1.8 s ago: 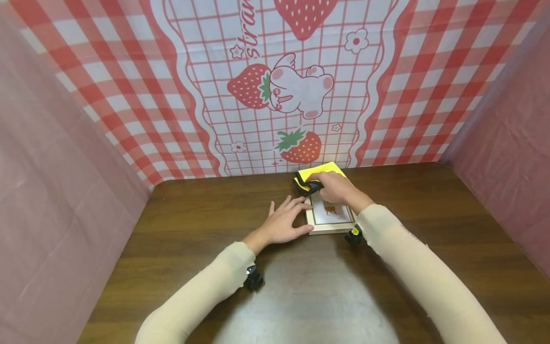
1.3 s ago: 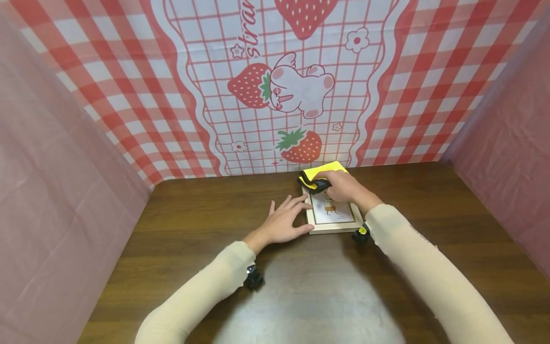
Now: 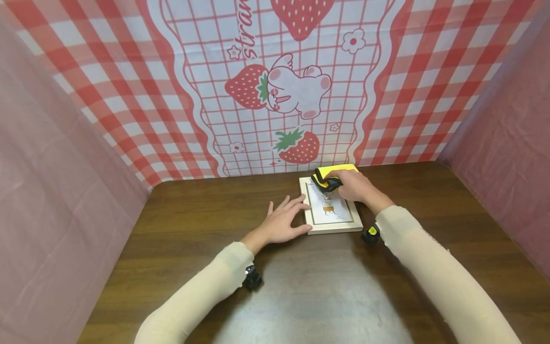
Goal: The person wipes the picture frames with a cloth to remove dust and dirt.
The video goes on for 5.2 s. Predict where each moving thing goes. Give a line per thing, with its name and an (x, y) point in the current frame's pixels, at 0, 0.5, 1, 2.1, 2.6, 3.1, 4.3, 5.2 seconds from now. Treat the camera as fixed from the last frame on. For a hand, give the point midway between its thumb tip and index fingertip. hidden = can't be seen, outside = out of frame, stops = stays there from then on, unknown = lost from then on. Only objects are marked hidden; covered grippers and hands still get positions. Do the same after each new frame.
yellow cloth with black trim: (333, 176) (327, 175) (311, 177) (328, 175) (331, 176) (329, 167) (327, 172) (324, 170)
right hand: (336, 183) (325, 184) (312, 185) (332, 184) (338, 182) (340, 168) (332, 174) (317, 174)

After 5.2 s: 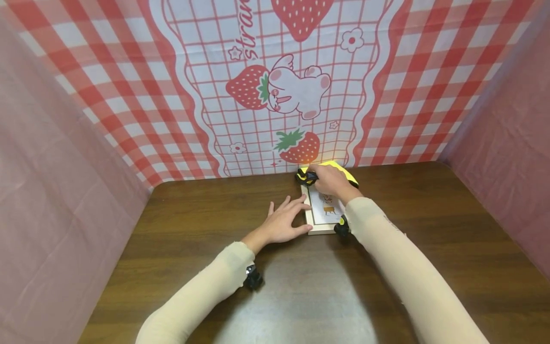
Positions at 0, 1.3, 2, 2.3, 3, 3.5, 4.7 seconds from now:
yellow cloth with black trim: (325, 170) (314, 173) (328, 171) (326, 172) (312, 174) (301, 176) (323, 172)
right hand: (317, 174) (324, 170) (337, 168) (334, 170) (321, 172) (311, 175) (332, 169)

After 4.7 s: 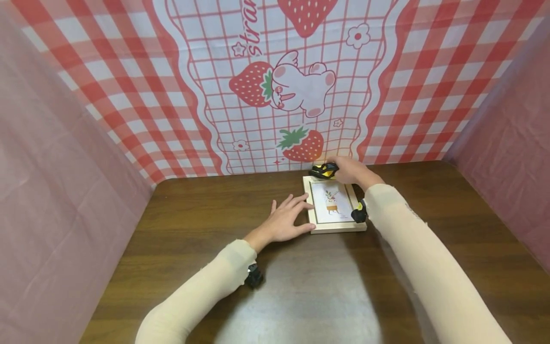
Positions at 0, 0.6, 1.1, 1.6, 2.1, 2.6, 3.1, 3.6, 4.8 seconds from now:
yellow cloth with black trim: (326, 171) (337, 170) (347, 171) (351, 177) (348, 188) (350, 204) (349, 207) (351, 212) (334, 254)
right hand: (336, 168) (346, 167) (352, 166) (358, 171) (356, 190) (357, 212) (361, 211) (365, 212) (330, 272)

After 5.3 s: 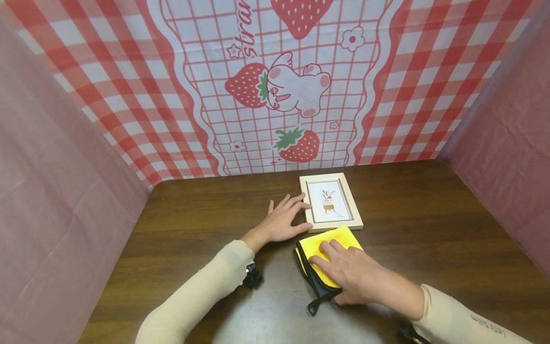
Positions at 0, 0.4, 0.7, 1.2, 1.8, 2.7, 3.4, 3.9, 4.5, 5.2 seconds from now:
right hand: (326, 281) (324, 282) (322, 278) (329, 265) (347, 244) (351, 206) (352, 198) stops

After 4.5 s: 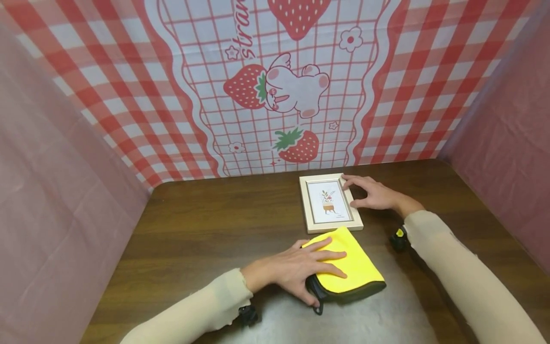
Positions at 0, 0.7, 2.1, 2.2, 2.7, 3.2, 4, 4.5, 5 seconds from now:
yellow cloth with black trim: (339, 263) (341, 263) (346, 263) (346, 263) (345, 261) (333, 248) (309, 200) (303, 182) (300, 175)
left hand: (339, 289) (338, 283) (340, 274) (340, 272) (338, 267) (327, 253) (304, 206) (301, 188) (300, 181)

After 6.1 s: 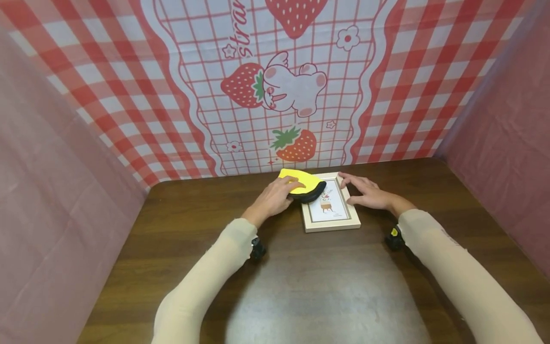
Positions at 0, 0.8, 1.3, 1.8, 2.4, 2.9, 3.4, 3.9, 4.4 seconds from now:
yellow cloth with black trim: (301, 184) (301, 191) (302, 202) (303, 214) (305, 213) (303, 197) (300, 184) (299, 185) (301, 192)
left hand: (303, 192) (302, 199) (302, 214) (302, 226) (304, 224) (304, 206) (303, 191) (302, 194) (302, 203)

